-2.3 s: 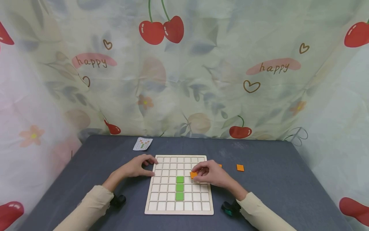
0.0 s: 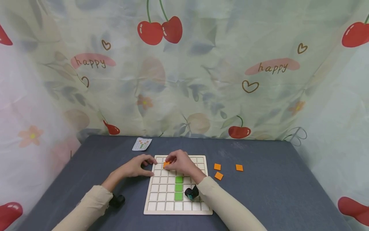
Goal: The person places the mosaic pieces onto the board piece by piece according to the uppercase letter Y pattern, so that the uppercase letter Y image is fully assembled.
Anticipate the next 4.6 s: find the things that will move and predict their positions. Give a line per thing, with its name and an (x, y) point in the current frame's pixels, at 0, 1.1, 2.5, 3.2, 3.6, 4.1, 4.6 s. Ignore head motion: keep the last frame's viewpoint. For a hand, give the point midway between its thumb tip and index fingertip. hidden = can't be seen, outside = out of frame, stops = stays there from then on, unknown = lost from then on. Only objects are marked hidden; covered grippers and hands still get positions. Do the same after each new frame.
right hand: (166, 163) (167, 163) (202, 166) (215, 170) (219, 173) stops

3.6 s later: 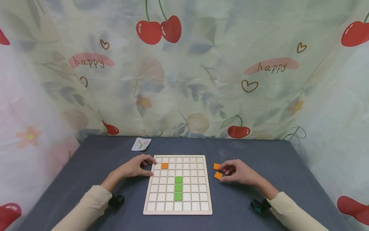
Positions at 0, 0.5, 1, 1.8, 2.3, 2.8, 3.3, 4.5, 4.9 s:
orange square mosaic tile: (218, 175) (218, 175) (218, 176) (219, 174) (218, 171) (210, 172) (202, 174) (182, 172) (178, 170)
right hand: (219, 173) (216, 174) (217, 174) (218, 173) (216, 170) (209, 172) (201, 173) (182, 171) (178, 170)

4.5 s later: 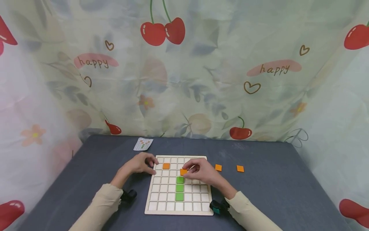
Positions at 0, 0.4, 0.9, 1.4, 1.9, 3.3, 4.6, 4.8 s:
orange square mosaic tile: (183, 172) (180, 170) (176, 170) (174, 170) stops
right hand: (184, 171) (179, 170) (176, 168) (174, 169) (173, 169) (173, 170) (209, 168) (214, 166)

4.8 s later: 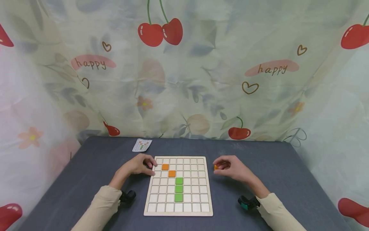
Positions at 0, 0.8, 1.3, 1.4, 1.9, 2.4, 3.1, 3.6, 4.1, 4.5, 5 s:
orange square mosaic tile: (217, 167) (217, 167) (218, 168) (218, 168) (218, 167) (218, 167) (212, 168) (205, 170) (197, 170) (193, 171) (190, 172)
right hand: (213, 167) (216, 166) (216, 166) (216, 166) (217, 167) (216, 166) (210, 167) (203, 169) (196, 170) (191, 170) (188, 171)

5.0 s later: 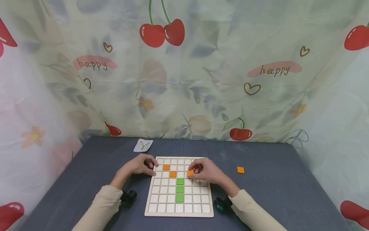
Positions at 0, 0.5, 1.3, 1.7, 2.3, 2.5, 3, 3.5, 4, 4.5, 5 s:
right hand: (189, 172) (187, 171) (186, 172) (186, 173) (190, 171) (195, 171) (206, 173) (217, 171) (230, 168) (237, 164) (240, 166)

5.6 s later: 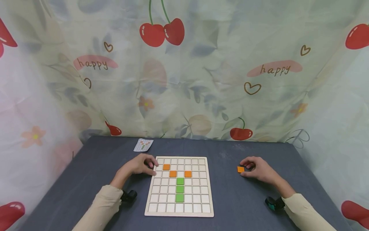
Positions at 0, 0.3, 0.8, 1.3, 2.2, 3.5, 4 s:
orange square mosaic tile: (241, 169) (241, 169) (240, 168) (236, 166) (221, 166) (203, 167) (197, 166)
right hand: (238, 167) (238, 168) (237, 168) (233, 166) (219, 166) (202, 165) (196, 165)

